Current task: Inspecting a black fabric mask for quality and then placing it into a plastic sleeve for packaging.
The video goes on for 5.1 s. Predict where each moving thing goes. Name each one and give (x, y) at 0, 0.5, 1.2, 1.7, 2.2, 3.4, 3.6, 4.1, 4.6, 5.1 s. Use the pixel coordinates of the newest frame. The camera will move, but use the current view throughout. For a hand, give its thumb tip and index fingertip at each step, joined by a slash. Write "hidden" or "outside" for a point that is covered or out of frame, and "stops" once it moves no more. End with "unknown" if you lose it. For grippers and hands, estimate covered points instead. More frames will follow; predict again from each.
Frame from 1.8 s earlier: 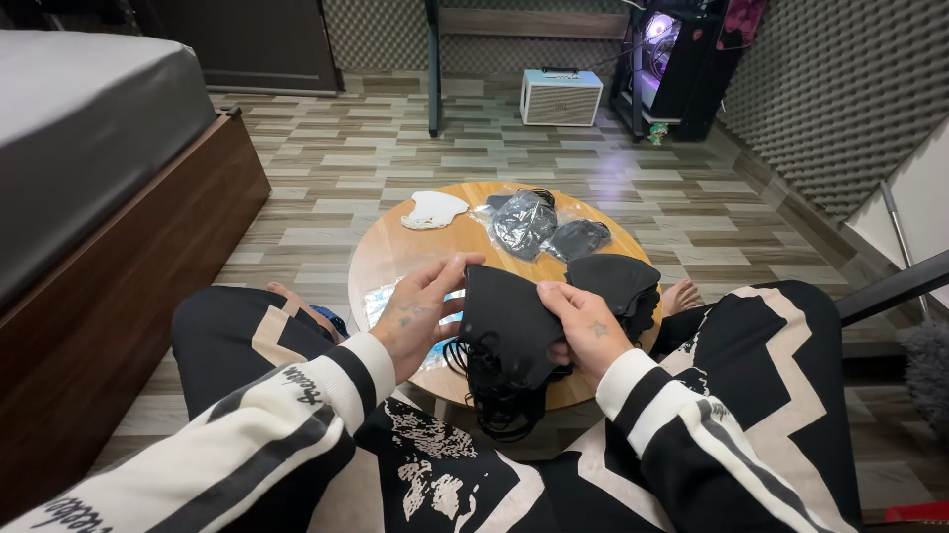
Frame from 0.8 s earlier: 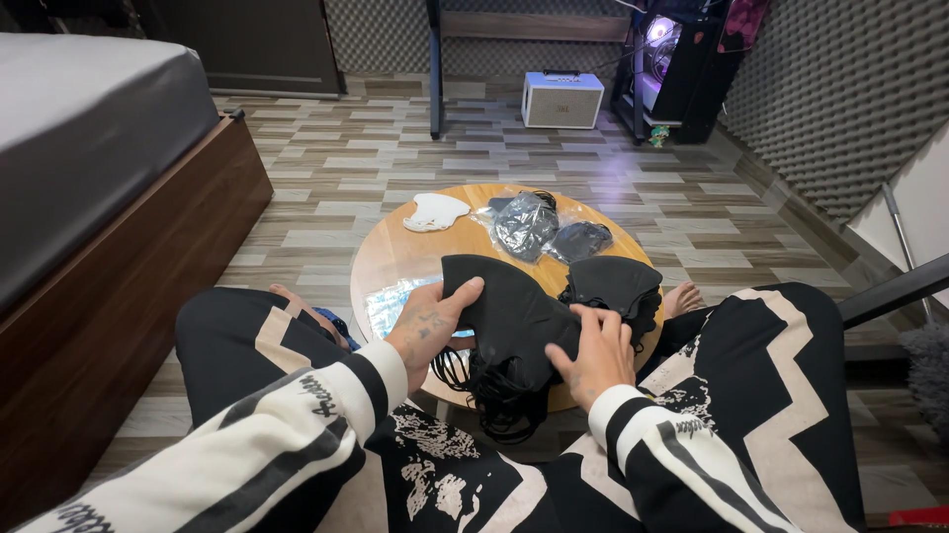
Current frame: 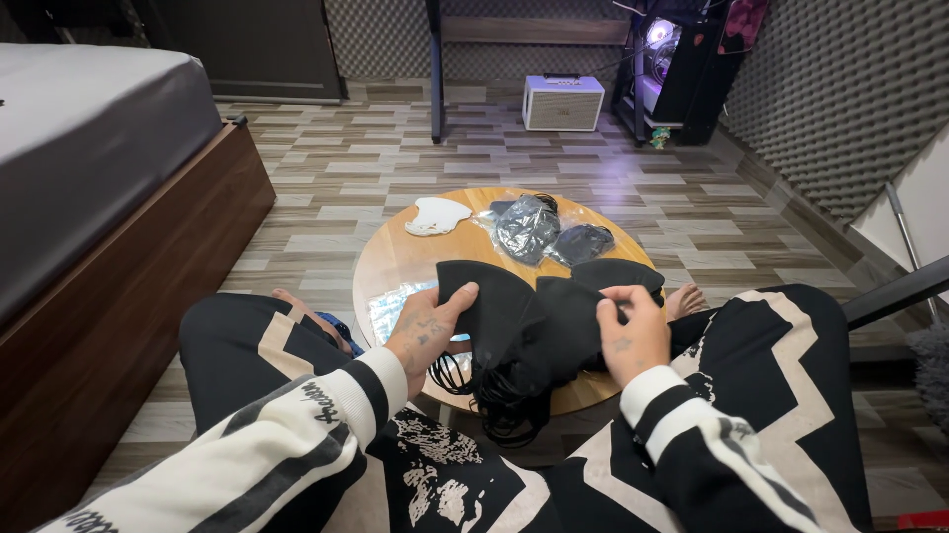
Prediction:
stack of black fabric masks: (486, 311) (463, 296) (510, 323) (515, 337) (512, 334) (506, 317) (505, 315) (482, 300) (502, 317) (514, 326)
black fabric mask: (566, 326) (558, 347) (524, 327) hidden hidden hidden hidden hidden hidden hidden
black fabric mask: hidden hidden hidden hidden hidden hidden (545, 357) (578, 342) (524, 325) (525, 330)
left hand: (481, 281)/(485, 296) (453, 268)/(456, 283) (491, 267)/(519, 313) (511, 279)/(510, 299) (484, 268)/(497, 268) (494, 291)/(493, 306) (492, 291)/(492, 306) (477, 280)/(474, 297) (508, 290)/(509, 323) (507, 283)/(520, 309)
right hand: (606, 300)/(604, 295) (574, 309)/(563, 308) (543, 304)/(552, 300) (545, 300)/(536, 306) (539, 301)/(525, 311) (561, 354)/(578, 326) (566, 339)/(580, 327) (596, 303)/(587, 297) (541, 297)/(548, 295) (542, 294)/(549, 288)

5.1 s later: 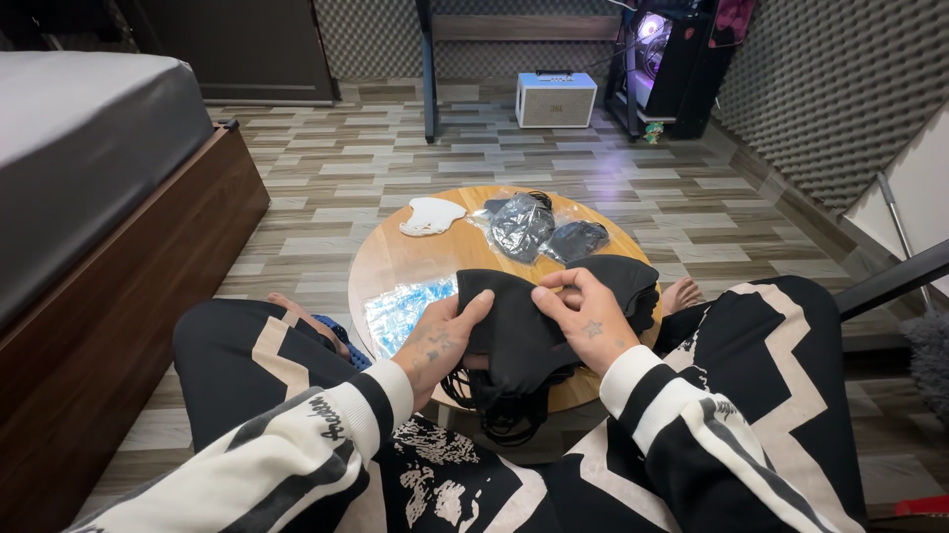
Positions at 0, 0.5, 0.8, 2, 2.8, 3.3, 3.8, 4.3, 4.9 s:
stack of black fabric masks: (509, 326) (508, 330) (506, 326) (507, 324) (491, 313) (494, 311) (503, 324) (513, 333) (507, 328)
black fabric mask: hidden hidden hidden hidden (565, 313) (521, 323) (515, 327) hidden hidden
left hand: (499, 283)/(514, 309) (462, 262)/(484, 276) (470, 267)/(489, 268) (489, 299)/(496, 319) (482, 293)/(485, 309) (487, 286)/(493, 307) (510, 297)/(507, 326) (518, 290)/(525, 320) (478, 254)/(490, 257)
right hand: (537, 293)/(543, 287) (542, 299)/(529, 306) (530, 298)/(516, 309) (556, 347)/(576, 319) (607, 297)/(606, 293) (544, 297)/(545, 285) (534, 302)/(543, 298) (539, 304)/(533, 309) (535, 298)/(521, 306)

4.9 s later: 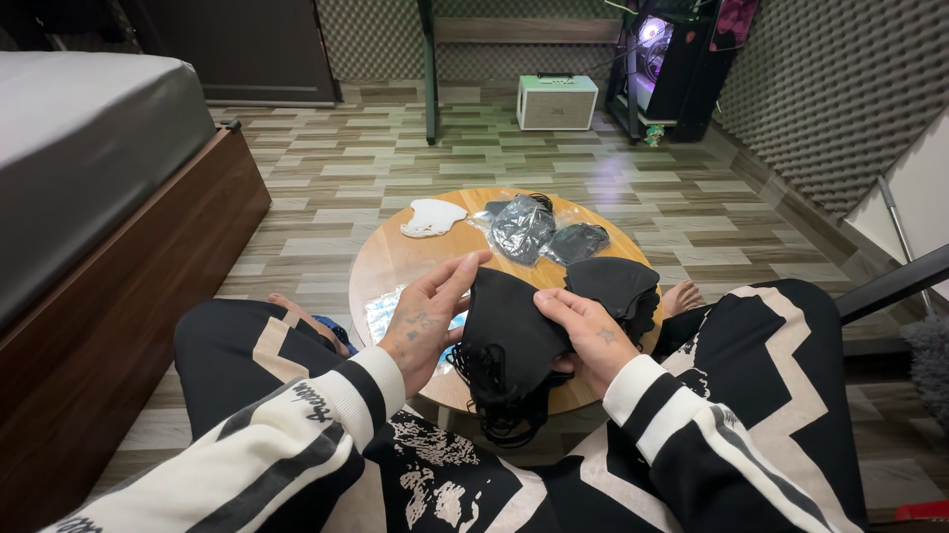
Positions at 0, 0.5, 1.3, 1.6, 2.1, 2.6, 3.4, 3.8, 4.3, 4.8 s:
stack of black fabric masks: (509, 329) (518, 323) (508, 317) (508, 313) (480, 294) (501, 306) (515, 315) (512, 316) (505, 317) (501, 320)
black fabric mask: hidden hidden hidden hidden (567, 340) (521, 318) (521, 315) hidden hidden hidden
left hand: (481, 255)/(492, 258) (522, 294)/(517, 305) (495, 303)/(499, 313) (491, 303)/(495, 311) (474, 284)/(474, 295) (501, 287)/(504, 307) (502, 283)/(503, 287) (469, 241)/(488, 242) (481, 248)/(503, 271) (495, 292)/(492, 309)
right hand: (537, 299)/(522, 307) (542, 291)/(533, 294) (550, 364)/(572, 325) (560, 345)/(576, 322) (589, 305)/(585, 300) (545, 298)/(547, 285) (545, 273)/(547, 276) (546, 286)/(534, 300) (540, 291)/(527, 304) (559, 296)/(553, 304)

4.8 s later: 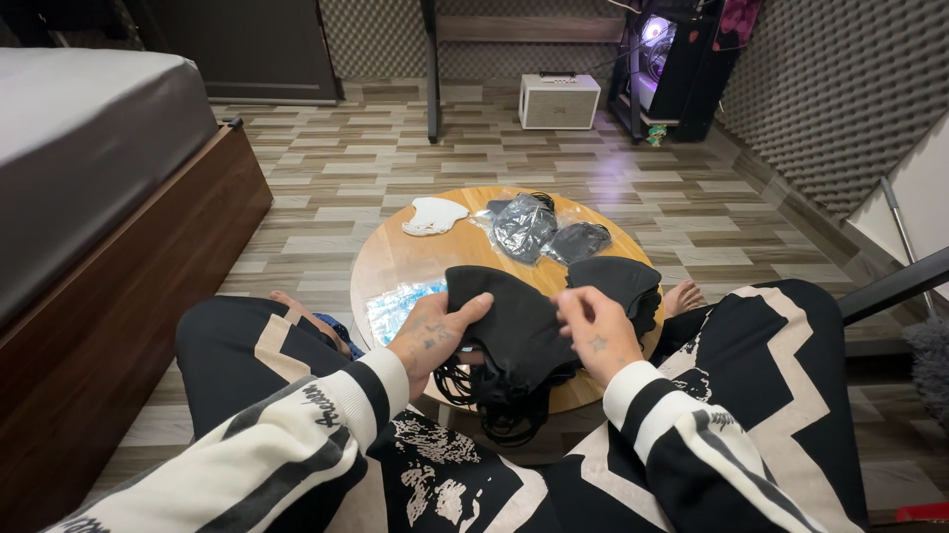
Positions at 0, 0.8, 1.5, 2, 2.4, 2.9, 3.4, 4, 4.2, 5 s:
stack of black fabric masks: (504, 320) (506, 321) (486, 308) (506, 324) (516, 324) (513, 318) (514, 318) (504, 316) (504, 318) (487, 306)
black fabric mask: hidden (552, 359) (524, 332) (521, 327) (522, 324) hidden hidden hidden hidden hidden
left hand: (498, 292)/(494, 309) (493, 295)/(490, 304) (491, 287)/(490, 299) (524, 301)/(517, 320) (515, 286)/(517, 302) (472, 238)/(491, 241) (504, 252)/(521, 273) (495, 292)/(496, 307) (496, 294)/(495, 307) (477, 280)/(476, 292)
right hand: (562, 296)/(556, 304) (570, 337)/(581, 325) (553, 313)/(552, 297) (539, 299)/(546, 296) (545, 289)/(551, 283) (549, 293)/(537, 307) (549, 289)/(534, 298) (552, 347)/(567, 319) (554, 354)/(569, 321) (633, 288)/(639, 284)

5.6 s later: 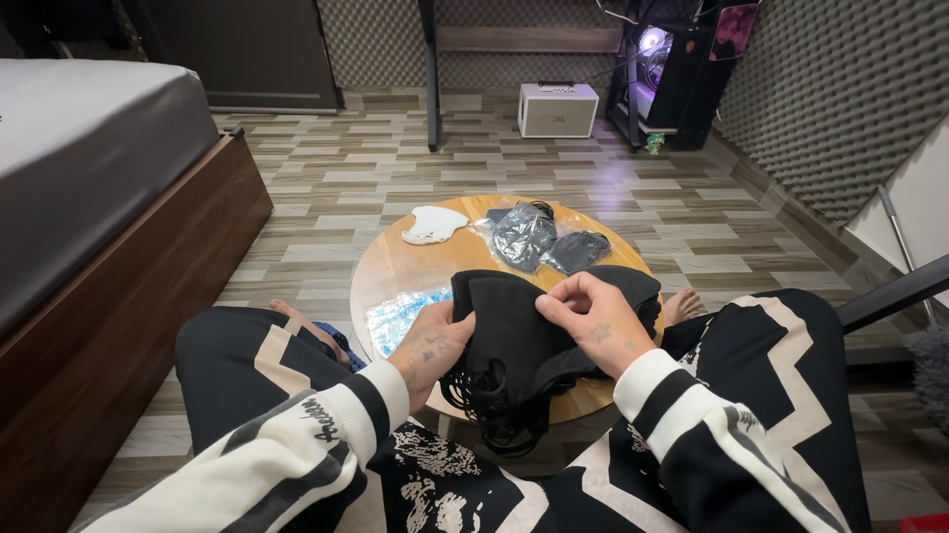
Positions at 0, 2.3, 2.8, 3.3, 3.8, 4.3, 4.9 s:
stack of black fabric masks: (498, 326) (495, 327) (503, 324) (498, 329) (478, 326) (480, 324) (495, 329)
black fabric mask: hidden hidden hidden hidden (537, 353) (585, 341) (518, 340)
left hand: (500, 297)/(501, 316) (463, 287)/(464, 302) (473, 291)/(478, 298) (481, 294)/(475, 301) (463, 297)/(463, 306) (464, 295)/(464, 307) (493, 293)/(493, 307)

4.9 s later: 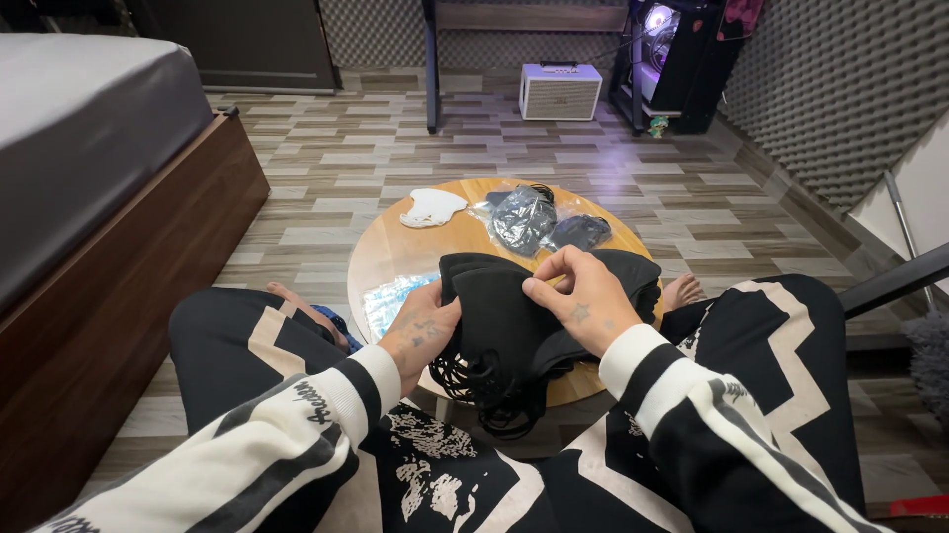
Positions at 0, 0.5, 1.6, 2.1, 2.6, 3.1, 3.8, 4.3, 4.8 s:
stack of black fabric masks: (492, 308) (507, 317) (512, 308) (500, 307) (479, 297) (478, 291) (484, 294) (505, 308) (513, 313)
black fabric mask: hidden hidden hidden hidden (530, 332) (535, 332) (520, 315) stops
left hand: (491, 271)/(491, 287) (497, 262)/(499, 273) (485, 228)/(508, 250) (490, 282)/(486, 294) (473, 278)/(471, 287) (473, 275)/(471, 286) (489, 272)/(481, 284) (517, 280)/(513, 296) (509, 269)/(511, 280)
right hand: (529, 289)/(539, 283) (524, 274)/(522, 276) (532, 260)/(522, 269) (550, 267)/(538, 280) (539, 348)/(560, 307) (562, 306)/(569, 297) (543, 286)/(545, 280) (534, 266)/(546, 269) (538, 264)/(533, 271)

